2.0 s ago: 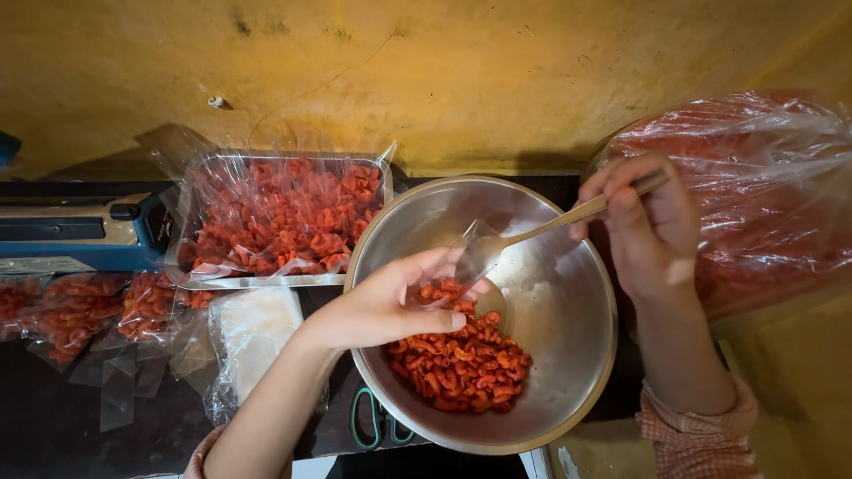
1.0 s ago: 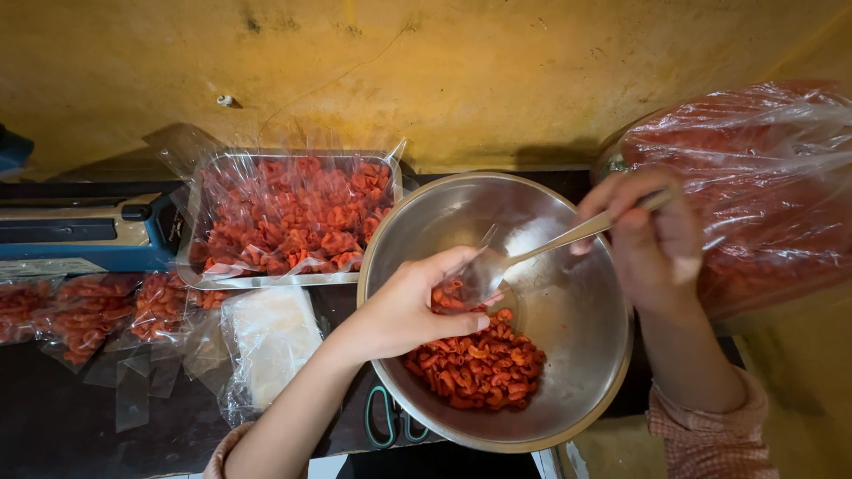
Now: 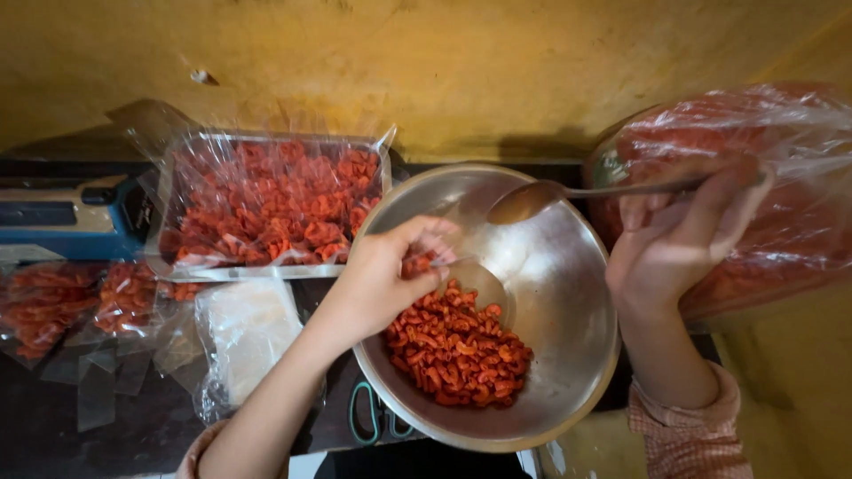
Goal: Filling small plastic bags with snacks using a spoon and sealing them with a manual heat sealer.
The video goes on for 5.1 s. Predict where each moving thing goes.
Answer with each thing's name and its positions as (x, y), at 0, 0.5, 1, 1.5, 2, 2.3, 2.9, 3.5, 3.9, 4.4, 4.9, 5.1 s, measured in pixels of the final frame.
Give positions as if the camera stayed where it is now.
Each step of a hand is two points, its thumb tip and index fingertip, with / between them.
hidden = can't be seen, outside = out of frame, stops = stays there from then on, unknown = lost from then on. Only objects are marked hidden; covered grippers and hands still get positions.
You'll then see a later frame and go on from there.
metal spoon: (606, 192) (507, 237) (489, 243) (484, 243) (510, 221) (555, 193) (585, 150) (563, 177) (557, 187) (545, 220) (529, 219) (540, 215)
small clear plastic snack bag: (426, 253) (415, 245) (422, 241) (422, 240) (411, 232) (412, 234) (439, 259) (442, 262) (444, 265) (438, 264) stops
left hand: (442, 277)/(458, 233) (437, 265)/(447, 223) (438, 262)/(446, 223) (442, 262)/(449, 219) (438, 253)/(431, 189) (444, 260)/(441, 195) (460, 299)/(472, 242) (465, 306)/(471, 260) (462, 312)/(461, 278) (464, 312)/(473, 273) (468, 306)/(480, 253) (466, 296)/(451, 274)
right hand: (742, 176)/(701, 185) (527, 196)/(520, 206) (504, 202)/(498, 218) (513, 197)/(499, 207) (562, 168)/(547, 177) (641, 139)/(622, 148) (703, 91)/(671, 111) (661, 132)/(636, 139) (666, 151)/(639, 151) (651, 183)/(615, 191) (622, 178)/(594, 195) (669, 164)/(638, 184)

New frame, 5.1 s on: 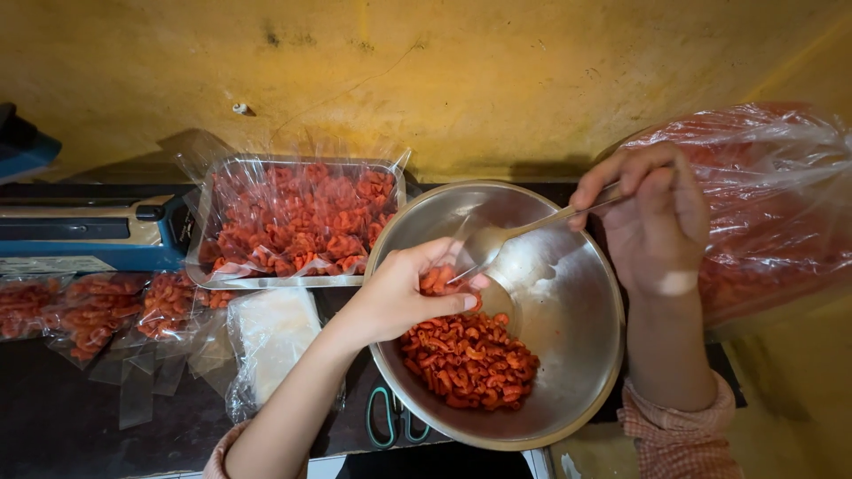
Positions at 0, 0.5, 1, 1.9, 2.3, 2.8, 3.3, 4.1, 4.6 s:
metal spoon: (541, 222) (531, 225) (548, 214) (496, 243) (489, 250) (492, 253) (546, 205) (557, 206) (554, 213)
small clear plastic snack bag: (449, 266) (449, 267) (429, 247) (430, 243) (430, 244) (430, 247) (438, 252) (451, 266) (448, 263)
left hand: (476, 299)/(461, 279) (477, 301)/(482, 274) (465, 272)/(463, 225) (458, 266)/(454, 224) (461, 264)/(456, 221) (462, 264)/(458, 217) (466, 276)/(467, 239) (472, 300)/(477, 259) (472, 295)/(477, 255)
right hand: (652, 174)/(628, 192) (622, 185)/(597, 196) (569, 150)/(562, 161) (514, 200)/(498, 199) (510, 209)/(490, 209) (511, 206)/(494, 204) (607, 134)/(595, 123) (654, 166)/(627, 158) (651, 174)/(631, 155)

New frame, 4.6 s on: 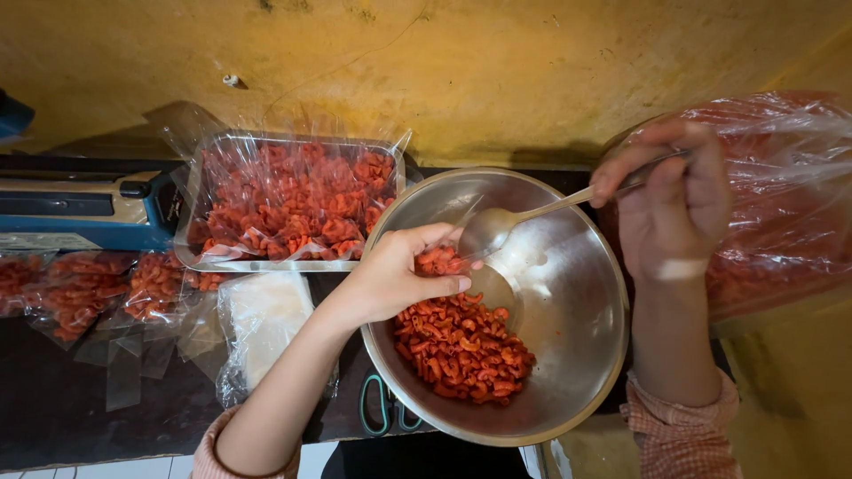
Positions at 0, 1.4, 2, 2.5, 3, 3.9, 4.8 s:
metal spoon: (559, 204) (664, 157) (518, 227) (505, 235) (497, 258) stops
small clear plastic snack bag: (446, 253) (444, 252) (437, 239) (435, 236) (436, 236) (439, 261) (205, 255)
left hand: (470, 287)/(476, 245) (470, 283)/(480, 239) (465, 266)/(467, 216) (468, 264)/(466, 215) (467, 263)/(468, 212) (472, 283)/(482, 240) (176, 299)/(138, 236)
right hand: (667, 165)/(647, 144) (820, 109)/(800, 106) (542, 169)/(533, 173) (535, 186)/(538, 175) (546, 174)/(547, 155) (460, 246)/(463, 219) (220, 241)/(213, 231)

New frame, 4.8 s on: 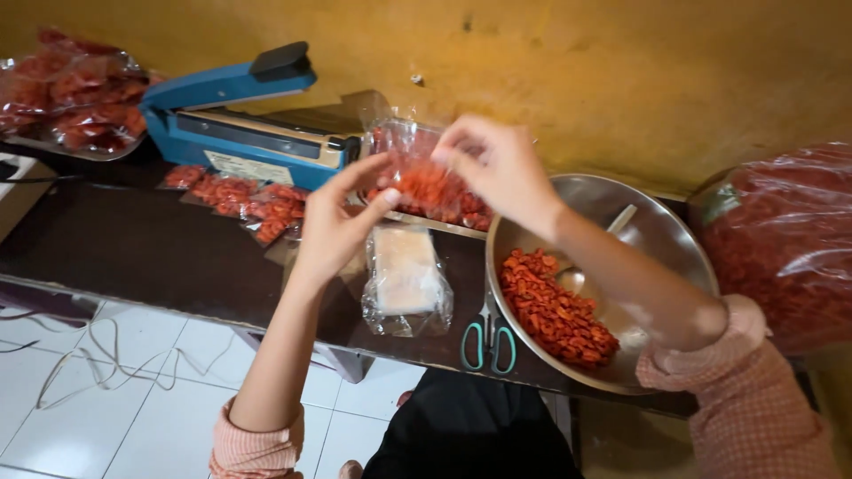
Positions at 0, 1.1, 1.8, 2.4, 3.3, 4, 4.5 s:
small clear plastic snack bag: (421, 173) (386, 184) stops
small clear plastic snack bag: hidden hidden hidden hidden (453, 318) (600, 291) (616, 255)
left hand: (402, 194)/(389, 150) (373, 178)/(365, 174) (386, 264)/(371, 254) (404, 302)/(399, 296) (433, 303)/(437, 294) (586, 301)/(595, 274) (600, 252)/(603, 247)
right hand: (440, 161)/(439, 154) (387, 175)/(392, 176) (413, 263)/(408, 247) (429, 348)/(422, 335) (483, 329)/(482, 308) (621, 303)/(633, 275) (632, 272)/(642, 258)

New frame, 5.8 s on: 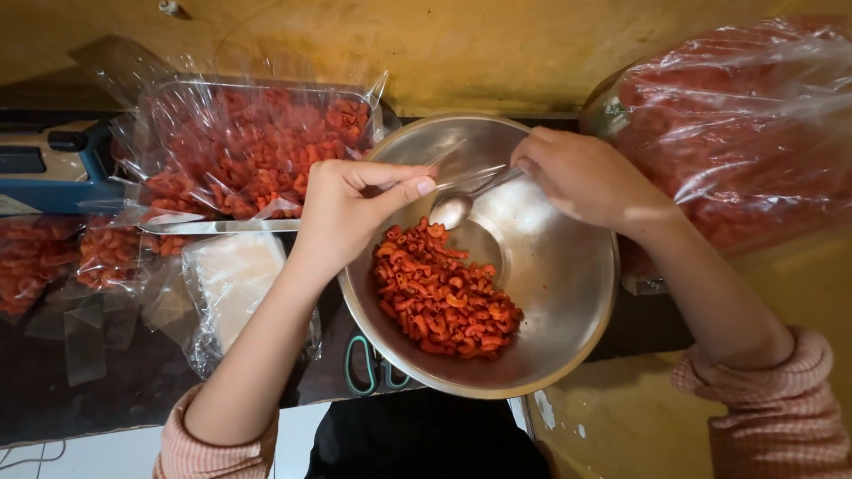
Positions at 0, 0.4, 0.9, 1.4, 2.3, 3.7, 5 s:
metal spoon: (487, 185) (469, 196) (480, 195) (603, 154) (569, 154) (526, 188) (540, 148)
small clear plastic snack bag: (455, 170) (449, 166) (451, 160) (448, 168) (456, 194) (432, 227) (414, 223)
left hand: (432, 180)/(434, 165) (431, 182)/(434, 166) (425, 183)/(423, 162) (420, 193)/(424, 171) (434, 214)/(441, 186) (449, 261)/(457, 213) (444, 260)/(453, 193)
right hand: (524, 169)/(528, 173) (489, 159)/(483, 167) (525, 135)/(508, 156) (717, 87)/(691, 108) (663, 108)/(631, 127) (623, 171)/(585, 169) (718, 92)/(671, 99)

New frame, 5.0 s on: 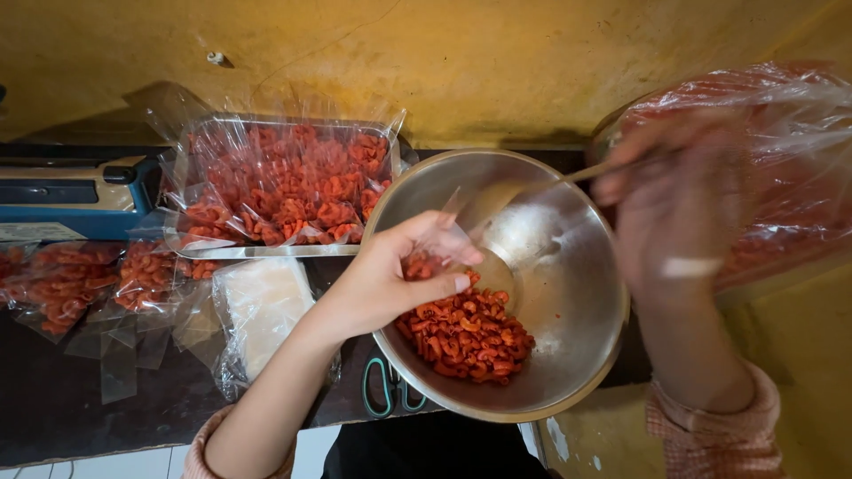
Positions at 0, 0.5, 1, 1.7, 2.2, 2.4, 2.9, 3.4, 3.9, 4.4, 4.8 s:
metal spoon: (552, 182) (508, 198) (486, 215) (568, 137) (561, 154) (537, 178) (530, 192) (525, 200) (531, 200) (541, 206) (543, 212)
small clear plastic snack bag: (437, 250) (428, 227) (421, 220) (426, 249) (434, 238) (433, 242) (430, 244) (426, 246) (431, 248) (433, 256) (435, 259)
left hand: (464, 284)/(473, 223) (442, 241)/(447, 199) (445, 241)/(442, 187) (458, 270)/(460, 213) (453, 277)/(459, 236) (457, 280)/(462, 247) (460, 282)/(474, 241) (463, 281)/(442, 271) (460, 278)/(453, 263) (462, 288)/(464, 260) (459, 293)/(467, 246)
right hand: (711, 135)/(670, 141) (542, 145)/(532, 157) (518, 166)/(506, 173) (680, 47)/(655, 59) (669, 106)/(654, 105) (621, 135)/(601, 118) (617, 156)/(596, 159) (617, 169)/(596, 172) (638, 167)/(617, 153) (654, 164)/(634, 157) (650, 173)/(625, 160)

